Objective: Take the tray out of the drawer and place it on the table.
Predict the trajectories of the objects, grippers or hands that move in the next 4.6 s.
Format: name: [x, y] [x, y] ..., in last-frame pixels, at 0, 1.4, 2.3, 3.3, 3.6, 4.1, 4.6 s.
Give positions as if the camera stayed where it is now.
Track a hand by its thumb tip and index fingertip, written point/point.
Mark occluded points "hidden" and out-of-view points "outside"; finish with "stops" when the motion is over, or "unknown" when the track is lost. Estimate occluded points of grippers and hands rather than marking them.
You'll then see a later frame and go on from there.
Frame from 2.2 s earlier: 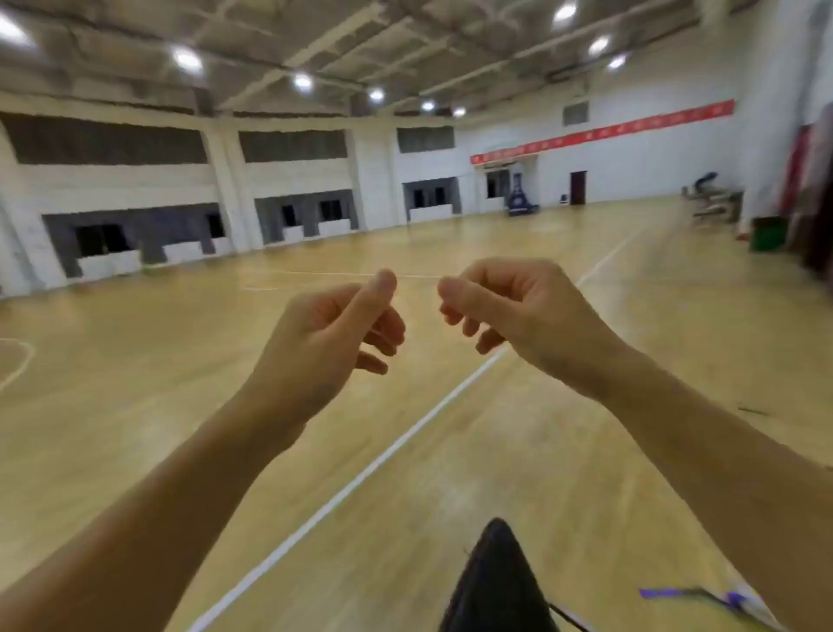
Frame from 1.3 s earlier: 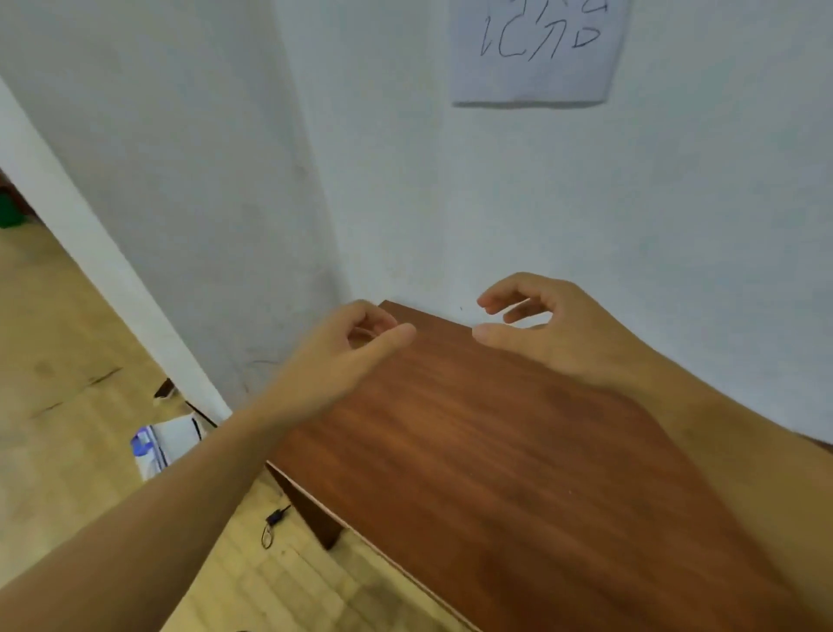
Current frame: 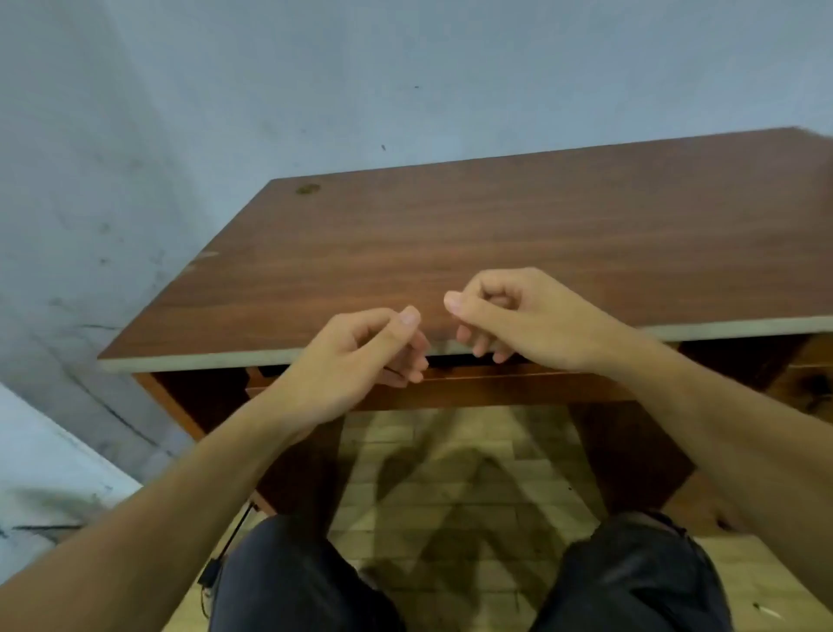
wooden drawer: [449, 387] [461, 413] [440, 624] [463, 413] stops
black plastic tray: hidden [423, 383] [423, 383] [463, 516] [467, 418] [440, 274] [433, 260]
left hand: [410, 316]/[422, 351] [436, 450]/[418, 406] outside [255, 468]/[252, 428] [235, 387]/[246, 366] [292, 255]/[291, 254] [318, 249]/[306, 253]
right hand: [447, 300]/[457, 327] [488, 402]/[482, 405] [609, 465]/[625, 431] [670, 421]/[664, 404] [655, 334]/[645, 336] [565, 230]/[561, 230] [515, 213]/[517, 212]

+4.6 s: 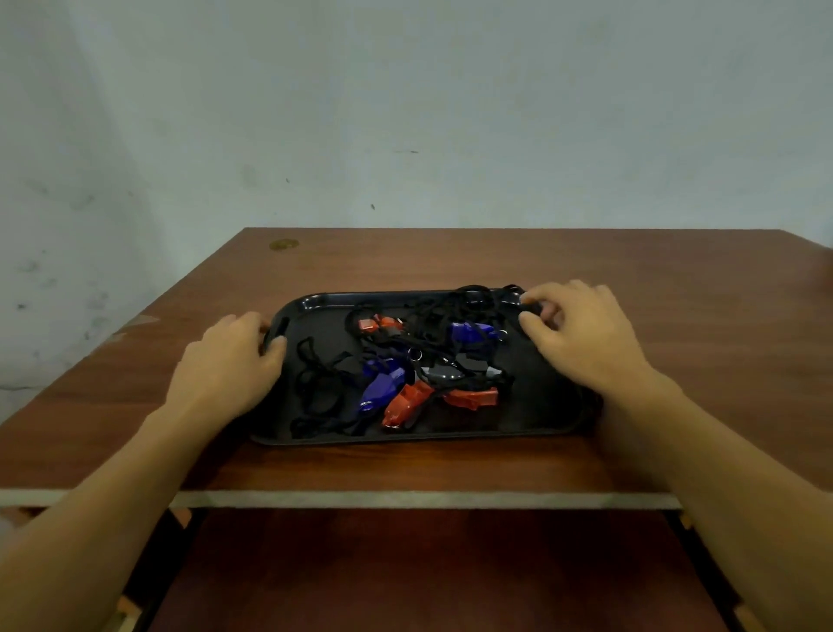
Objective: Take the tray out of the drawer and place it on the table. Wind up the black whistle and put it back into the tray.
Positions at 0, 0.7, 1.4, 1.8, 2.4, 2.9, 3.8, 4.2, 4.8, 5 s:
black plastic tray: [423, 367] [406, 336] stops
black whistle with gray tip: [440, 375] [458, 371] [414, 238] [391, 215] [380, 234] [353, 73] outside [358, 1] [394, 122] [387, 158]
left hand: [282, 332]/[267, 334] [385, 292]/[384, 300] [390, 234]/[400, 247] [378, 222]/[390, 234] [366, 236]/[364, 243] [316, 62]/[339, 71] outside outside [367, 104]/[389, 81] [365, 149]/[376, 131]
right hand: [522, 312]/[522, 307] [457, 351]/[459, 336] [398, 250]/[403, 199] [370, 272]/[365, 242] [381, 199]/[374, 209] outside/[313, 27] outside outside/[370, 35] [380, 21]/[392, 56] [383, 94]/[393, 128]

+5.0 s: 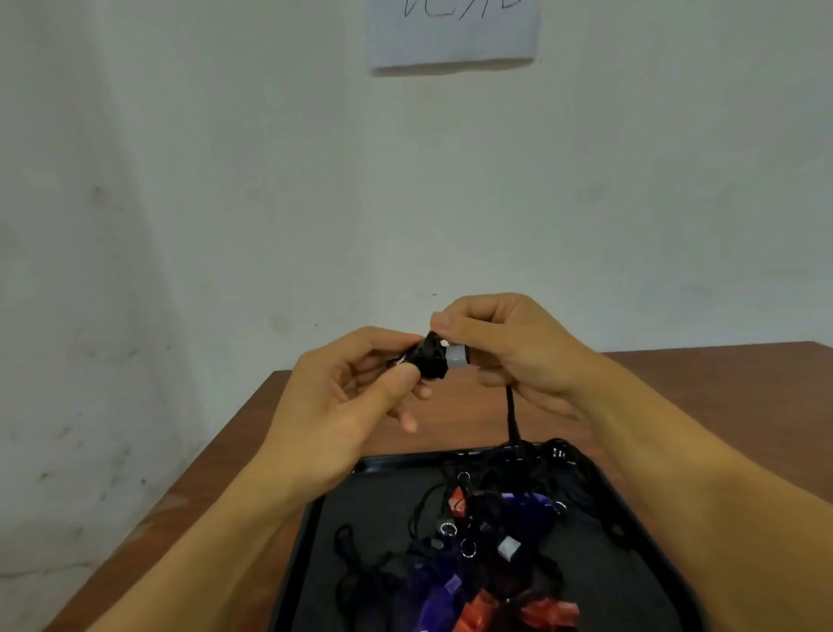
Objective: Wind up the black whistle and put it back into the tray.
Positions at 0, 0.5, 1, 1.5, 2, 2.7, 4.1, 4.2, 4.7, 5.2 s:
black whistle with gray tip: [431, 357] [399, 401] [385, 421] [430, 454] [397, 416] [391, 433] [388, 415] [385, 416] [393, 437] [399, 433]
left hand: [415, 366]/[424, 345] [387, 413]/[395, 397] [380, 424]/[390, 408] [412, 457]/[426, 434] [385, 430]/[395, 410] [386, 434]/[395, 418] [376, 427]/[385, 417] [371, 424]/[378, 416] [393, 440]/[402, 429] [408, 440]/[410, 427]
right hand: [431, 320]/[441, 345] [414, 403]/[408, 429] [392, 438]/[389, 447] [428, 422]/[435, 440] [411, 433]/[406, 444] [401, 458]/[392, 462] [413, 445]/[406, 451] [409, 451]/[404, 456] [411, 449]/[409, 455] [414, 432]/[415, 442]

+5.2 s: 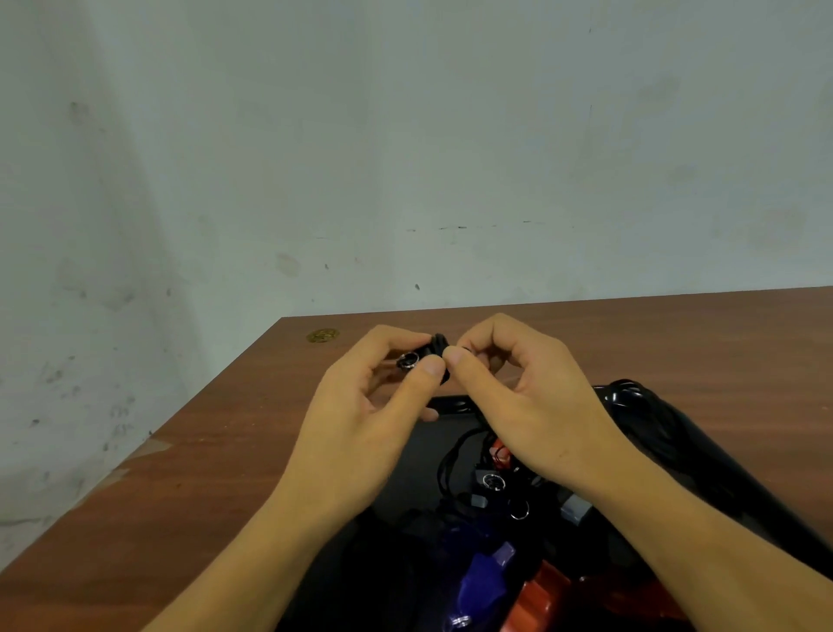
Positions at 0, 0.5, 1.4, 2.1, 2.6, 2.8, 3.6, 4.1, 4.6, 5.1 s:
black whistle with gray tip: [428, 356] [415, 347] [424, 368] [421, 372] [395, 364] [389, 360] [419, 360] [412, 358] stops
left hand: [441, 364]/[442, 349] [408, 358]/[405, 346] [433, 373]/[429, 363] [443, 381]/[434, 368] [425, 361]/[415, 353] [414, 355]/[404, 344] [405, 344]/[420, 331] [408, 346]/[412, 340] [405, 347]/[400, 340] [402, 346]/[397, 340]
right hand: [448, 354]/[449, 368] [465, 321]/[465, 368] [454, 344]/[452, 363] [451, 347]/[446, 361] [443, 348]/[439, 360] [438, 355]/[436, 362] [445, 340]/[413, 345] [422, 369]/[403, 343] [420, 365]/[414, 369] [418, 368]/[426, 346]

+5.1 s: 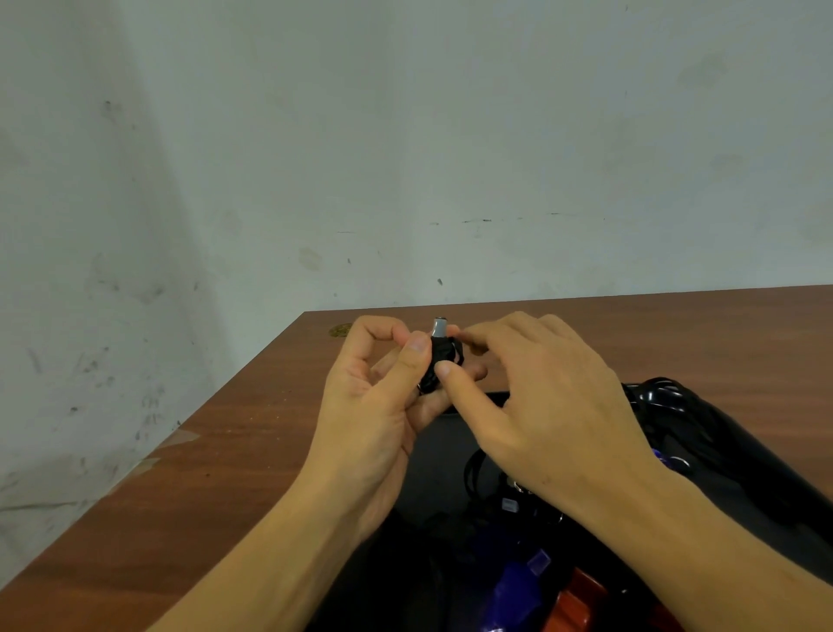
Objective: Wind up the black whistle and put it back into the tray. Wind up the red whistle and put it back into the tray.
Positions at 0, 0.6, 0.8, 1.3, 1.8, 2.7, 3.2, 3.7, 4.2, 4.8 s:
black whistle with gray tip: [442, 354] [436, 357] [437, 359] [410, 360] [361, 403] [401, 438] [425, 446] stops
red whistle with lanyard: [575, 603] [575, 603] [575, 603] [575, 603] [575, 603] [575, 603] [575, 603] [541, 522] [524, 359] [398, 242]
blue whistle with lanyard: [513, 593] [513, 593] [513, 593] [513, 593] [513, 593] [583, 573] [602, 568] stops
left hand: [431, 339]/[425, 333] [430, 342]/[422, 334] [432, 343]/[427, 329] [415, 351]/[425, 336] [376, 401]/[381, 374] [405, 449]/[418, 420] [402, 430]/[461, 371] [378, 424]/[408, 382] [484, 377]/[500, 407] [374, 263]/[380, 282]
right hand: [448, 363]/[455, 341] [441, 366]/[444, 357] [441, 368]/[444, 361] [466, 355]/[471, 333] [357, 596]/[337, 537] [511, 535]/[498, 512] [571, 571]/[538, 589] [544, 581]/[546, 540] [479, 448]/[468, 362] [418, 361]/[416, 342]

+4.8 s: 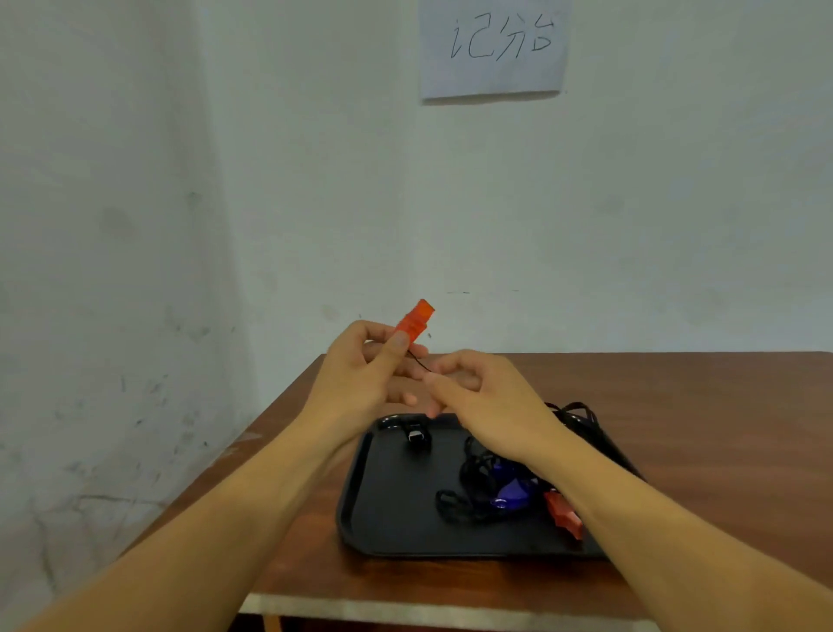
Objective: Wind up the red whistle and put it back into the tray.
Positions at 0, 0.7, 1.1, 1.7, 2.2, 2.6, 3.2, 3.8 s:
red whistle with lanyard: [413, 323] [443, 359] [446, 362] [427, 376] [455, 396] [460, 393] [462, 387] [443, 371]
left hand: [406, 335]/[406, 342] [430, 370]/[432, 357] [441, 375]/[440, 362] [424, 384]/[427, 374] [445, 402]/[446, 392] [449, 401]/[452, 389] [450, 397]/[453, 385] [439, 381]/[437, 373]
right hand: [423, 373]/[421, 368] [455, 322]/[453, 332] [453, 368]/[444, 375] [440, 388]/[430, 394] [454, 374]/[458, 382] [460, 371]/[461, 388] [460, 361]/[467, 394] [449, 372]/[435, 379]

